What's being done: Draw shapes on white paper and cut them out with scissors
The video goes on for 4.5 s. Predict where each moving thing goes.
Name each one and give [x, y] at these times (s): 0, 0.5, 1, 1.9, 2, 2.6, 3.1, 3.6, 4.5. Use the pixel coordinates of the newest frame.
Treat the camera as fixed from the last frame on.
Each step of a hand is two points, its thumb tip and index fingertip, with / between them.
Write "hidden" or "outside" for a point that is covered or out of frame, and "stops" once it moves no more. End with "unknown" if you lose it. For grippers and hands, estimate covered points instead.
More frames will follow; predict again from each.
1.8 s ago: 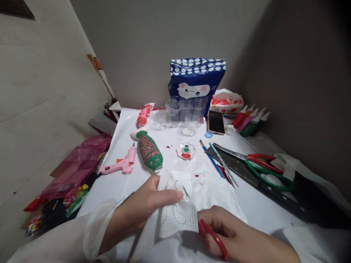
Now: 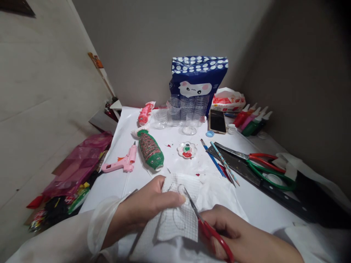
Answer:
small red-handled scissors: [204, 226] [204, 228] [203, 229] [211, 227] [211, 226] [213, 226] [212, 225] [214, 227] [215, 228]
white paper towel with drawn shapes: [177, 213] hidden hidden [180, 213] [181, 212] [184, 214] [184, 213] [184, 217] [185, 216]
right hand: [197, 252]/[221, 250] [198, 250]/[225, 257] [197, 252]/[225, 256] [205, 244]/[219, 248] [205, 244]/[220, 247] [206, 243]/[218, 247] [208, 243]/[219, 249] [213, 244]/[219, 248] [214, 244]/[218, 249]

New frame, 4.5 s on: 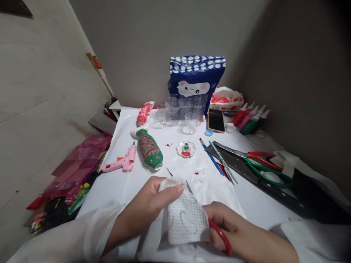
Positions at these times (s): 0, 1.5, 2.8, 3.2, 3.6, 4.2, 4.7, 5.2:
small red-handled scissors: [212, 225] [209, 224] [206, 222] [207, 223] [210, 227] [210, 230] [212, 231] [213, 234]
white paper towel with drawn shapes: [183, 214] [179, 221] [174, 221] [173, 223] [172, 228] [170, 231] [169, 232] [167, 236]
left hand: [186, 187]/[174, 203] [178, 185]/[167, 195] [181, 195]/[171, 191] [182, 197]/[174, 191] [185, 207]/[183, 201] [182, 208]/[177, 204] [182, 211]/[179, 208] [180, 217]/[177, 213]
right hand: [211, 240]/[215, 245] [209, 247]/[224, 248] [207, 250]/[224, 245] [207, 251]/[227, 248] [216, 258]/[232, 250] [213, 260]/[229, 254] outside/[233, 254] outside/[234, 260]

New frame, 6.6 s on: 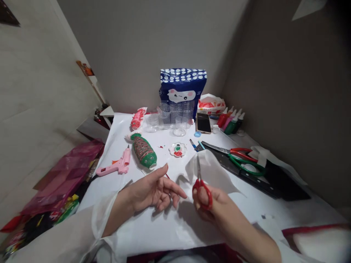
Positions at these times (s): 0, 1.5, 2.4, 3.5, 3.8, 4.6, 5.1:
small red-handled scissors: [200, 184] [189, 210] [189, 206] [191, 215] [194, 217] [190, 209] [187, 211]
white paper towel with drawn shapes: [211, 169] [167, 182] [166, 180] [162, 181] stops
left hand: [169, 163]/[185, 198] [173, 181]/[172, 197] [172, 187]/[172, 194] [166, 191]/[163, 195] [166, 190]/[161, 194] [173, 188]/[172, 174] [175, 180]/[175, 170]
right hand: [196, 183]/[205, 206] [191, 228]/[199, 237] [193, 219]/[197, 232] [186, 239]/[203, 241] [193, 242]/[211, 246] [199, 218]/[204, 244] [185, 231]/[201, 241]

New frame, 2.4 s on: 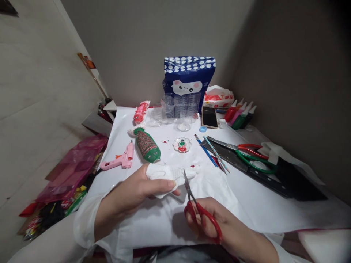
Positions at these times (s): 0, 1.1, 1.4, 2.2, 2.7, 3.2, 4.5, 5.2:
small red-handled scissors: [195, 205] [196, 213] [200, 215] [196, 208] [193, 209] [192, 212] [200, 221] [202, 229]
white paper towel with drawn shapes: [170, 177] [166, 178] [166, 178] [165, 179] [165, 178] [164, 179] [164, 186] [164, 189]
left hand: [177, 184]/[177, 192] [170, 189]/[167, 192] [171, 187]/[165, 191] [178, 186]/[177, 171] [180, 178]/[180, 167] [181, 183]/[184, 163] [180, 197]/[187, 171] [178, 203]/[181, 173]
right hand: [200, 220]/[203, 231] [192, 238]/[209, 240] [199, 242]/[218, 246] [207, 219]/[210, 243] [191, 231]/[207, 240] [196, 228]/[204, 245] [199, 251]/[217, 250] [206, 262]/[225, 253]

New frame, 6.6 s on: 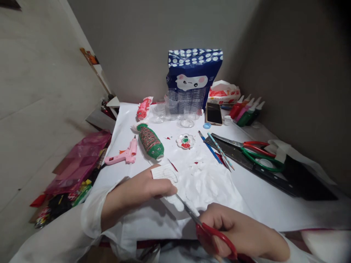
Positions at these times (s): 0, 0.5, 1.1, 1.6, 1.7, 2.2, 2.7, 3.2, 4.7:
small red-handled scissors: [202, 226] [201, 226] [200, 226] [199, 227] [200, 228] [198, 228] [199, 232] [203, 199] [193, 205]
white paper towel with drawn shapes: [170, 184] [170, 184] [171, 191] [171, 193] [171, 193] [171, 195] [172, 197] [188, 161] [178, 175]
left hand: [175, 191]/[173, 187] [176, 189]/[174, 188] [179, 178]/[174, 188] [180, 179]/[175, 186] [179, 180]/[177, 185] [178, 183]/[173, 188] [180, 187]/[169, 188] [182, 175]/[181, 185] [183, 177]/[179, 190]
right hand: [205, 258]/[222, 254] [202, 259]/[222, 254] [206, 262]/[219, 258] outside/[221, 256] outside/[220, 259] [201, 262]/[217, 259] outside/[219, 262] [196, 207]/[208, 224] [185, 216]/[202, 230]

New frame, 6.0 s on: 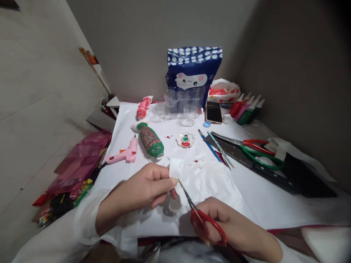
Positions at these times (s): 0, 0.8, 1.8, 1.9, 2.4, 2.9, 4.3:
small red-handled scissors: [196, 211] [199, 214] [200, 218] [200, 219] [200, 224] [201, 233] [194, 206]
white paper towel with drawn shapes: [177, 181] [180, 184] [180, 185] [180, 185] [179, 189] [177, 194] [187, 168]
small white paper cutout: hidden hidden hidden hidden hidden [167, 217] [176, 186]
left hand: [180, 181]/[176, 199] [178, 181]/[157, 202] [179, 182]/[156, 203] [178, 183]/[155, 203] [177, 190]/[157, 210] [178, 200]/[158, 207] [180, 184]/[181, 195]
right hand: [200, 233]/[211, 241] [204, 240]/[218, 245] [201, 252]/[221, 246] [201, 253]/[221, 246] [202, 255]/[223, 250] outside/[218, 261] [196, 221]/[205, 237]

